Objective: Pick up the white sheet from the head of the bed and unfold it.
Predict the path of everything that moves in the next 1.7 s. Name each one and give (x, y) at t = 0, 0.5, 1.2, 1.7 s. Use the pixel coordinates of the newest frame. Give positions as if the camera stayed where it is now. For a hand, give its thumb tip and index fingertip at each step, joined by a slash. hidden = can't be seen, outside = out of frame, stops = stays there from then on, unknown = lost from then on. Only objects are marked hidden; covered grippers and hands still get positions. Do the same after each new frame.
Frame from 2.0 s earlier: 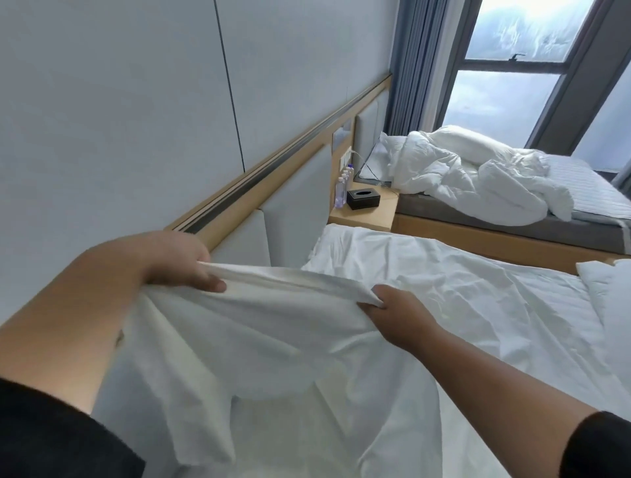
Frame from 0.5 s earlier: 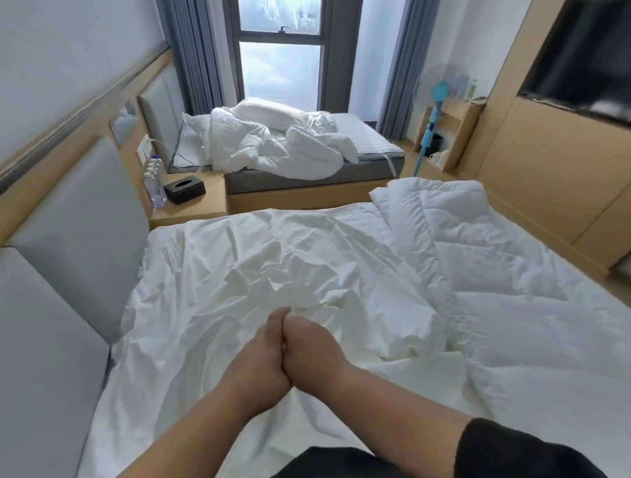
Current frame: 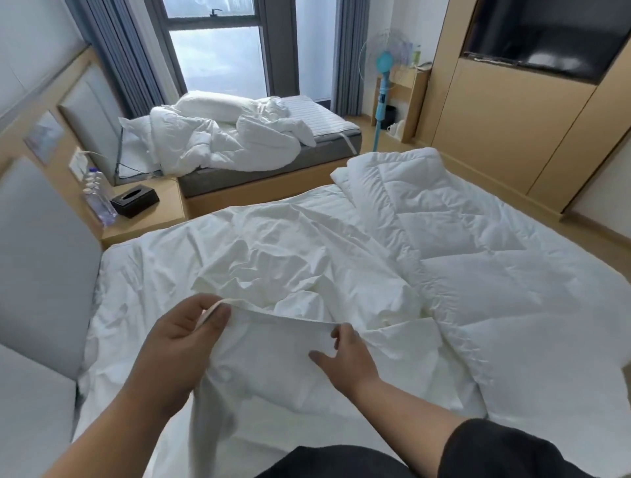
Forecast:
white bed sheet: (271, 335) (258, 324) (271, 297) (270, 280)
left hand: (227, 305)/(232, 311) (201, 313)/(182, 301) (217, 292)/(221, 289) (304, 345)/(301, 352)
right hand: (307, 355)/(329, 337) (341, 324)/(354, 337) (366, 375)/(381, 381) (316, 357)/(317, 340)

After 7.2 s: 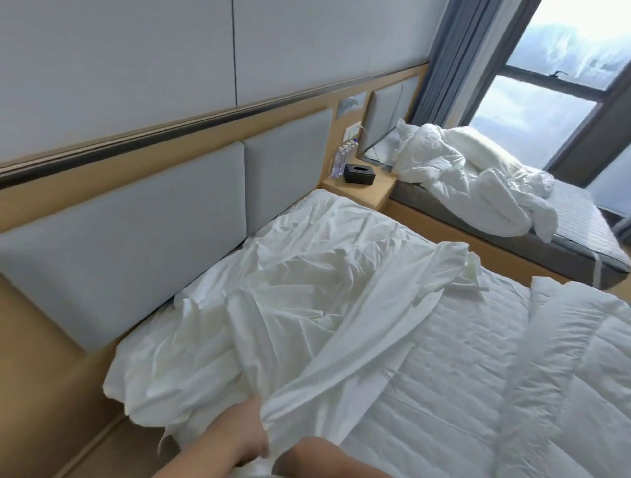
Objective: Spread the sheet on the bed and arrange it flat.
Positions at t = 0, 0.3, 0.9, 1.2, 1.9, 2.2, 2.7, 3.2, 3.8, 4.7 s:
white bed sheet: (301, 315) (331, 312) (376, 316) (378, 320) (385, 322) (374, 326) (388, 324) (378, 317) (391, 319) (425, 327)
left hand: (271, 448)/(269, 416) (266, 404)/(276, 397) (328, 436)/(336, 443) (351, 425)/(335, 434) (362, 425)/(346, 426) outside (296, 457)/(283, 477) (321, 470)/outside (300, 376)/(282, 388) (308, 368)/(293, 380)

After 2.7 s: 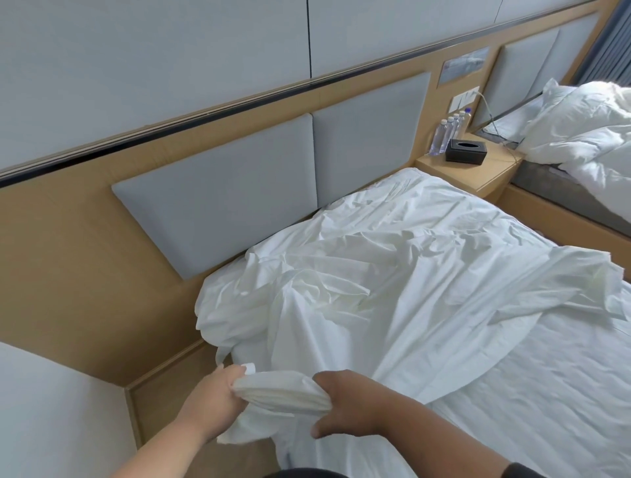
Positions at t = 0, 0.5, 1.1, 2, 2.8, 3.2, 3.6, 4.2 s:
white bed sheet: (380, 301) (366, 289) (377, 294) (392, 304) (327, 330) (315, 350) (366, 352) (404, 360)
left hand: (250, 384)/(237, 395) (278, 408)/(275, 415) (295, 330)/(285, 337) (269, 311)/(251, 317) (289, 448)/(297, 413) (282, 466)/(284, 474) (291, 471)/outside outside/(328, 477)
right hand: (313, 431)/(322, 404) (365, 343)/(342, 333) (433, 365)/(431, 356) (425, 376)/(420, 374) (342, 419)/(342, 428) (294, 467)/outside (355, 467)/(344, 452) (375, 472)/(362, 459)

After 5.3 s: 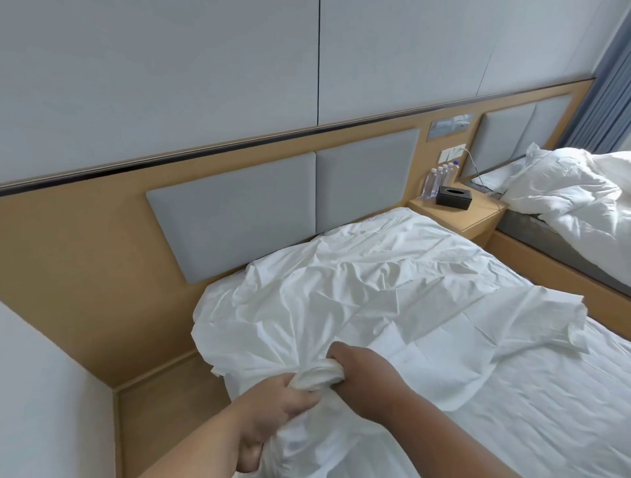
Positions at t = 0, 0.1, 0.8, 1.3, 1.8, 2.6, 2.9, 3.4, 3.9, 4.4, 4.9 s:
white bed sheet: (360, 315) (364, 314) (376, 329) (373, 327) (377, 326) (384, 316) (386, 317) (382, 321) (378, 325) (362, 319) (360, 322)
left hand: (325, 404)/(332, 397) (332, 432)/(320, 427) (320, 433)/(328, 414) (312, 443)/(322, 442) (376, 448)/(356, 400) (377, 403)/(374, 391) (365, 422)/(349, 398) (359, 413)/(348, 415) (305, 436)/(311, 421) (306, 402)/(295, 419) (274, 422)/(273, 410)
right hand: (328, 375)/(337, 372) (346, 376)/(345, 368) (347, 415)/(335, 403) (354, 398)/(336, 387) (366, 412)/(357, 392) (382, 394)/(368, 383) (382, 403)/(379, 392) (365, 409)/(361, 415) (345, 414)/(343, 409) (316, 401)/(320, 401) (299, 417)/(306, 411)

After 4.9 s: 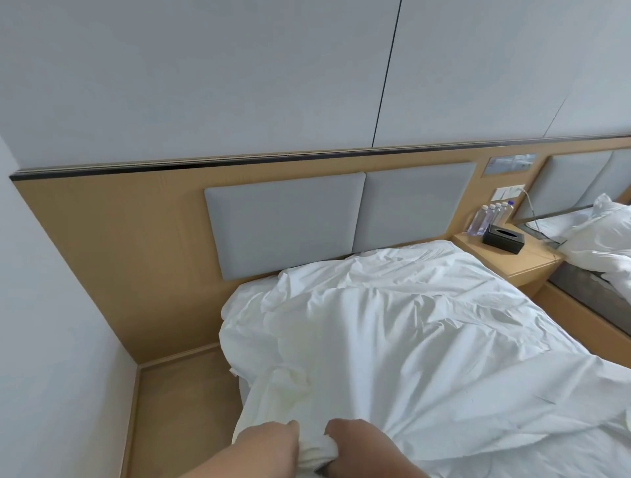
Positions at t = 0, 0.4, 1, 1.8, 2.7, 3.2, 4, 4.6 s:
white bed sheet: (394, 355) (400, 360) (396, 361) (386, 370) (391, 366) (393, 354) hidden hidden
left hand: (291, 438)/(291, 425) (306, 426)/(316, 420) (315, 446)/(310, 455) (290, 426)/(296, 435) (289, 441)/(291, 451) (297, 449)/(293, 435) unknown
right hand: (319, 440)/(325, 435) (356, 438)/(354, 441) (340, 455)/(342, 446) (338, 451)/(342, 452) outside/(330, 477) (324, 425)/(333, 438) unknown

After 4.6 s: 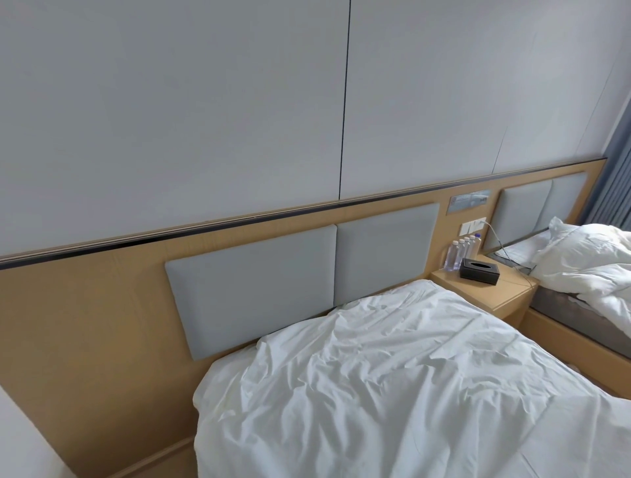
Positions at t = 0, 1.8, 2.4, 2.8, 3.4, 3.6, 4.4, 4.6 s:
white bed sheet: hidden hidden outside outside outside outside (401, 474) (401, 474)

